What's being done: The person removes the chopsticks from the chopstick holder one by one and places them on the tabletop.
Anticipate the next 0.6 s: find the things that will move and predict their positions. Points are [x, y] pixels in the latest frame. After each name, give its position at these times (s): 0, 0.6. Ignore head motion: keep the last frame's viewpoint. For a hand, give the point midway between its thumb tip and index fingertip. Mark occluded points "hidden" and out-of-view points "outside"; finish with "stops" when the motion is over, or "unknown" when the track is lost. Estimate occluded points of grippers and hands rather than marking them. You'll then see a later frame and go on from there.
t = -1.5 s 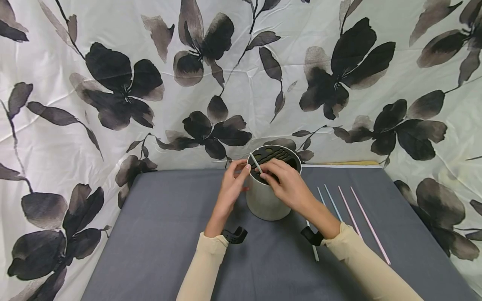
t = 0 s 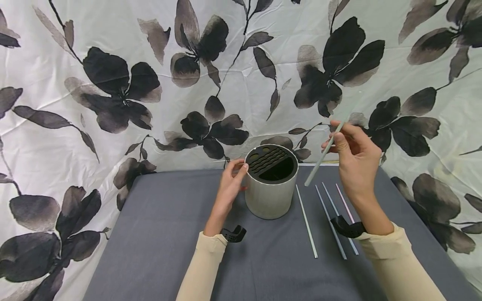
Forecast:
pale green chopstick: [325, 153] [323, 191]
right hand: [339, 129] [327, 174]

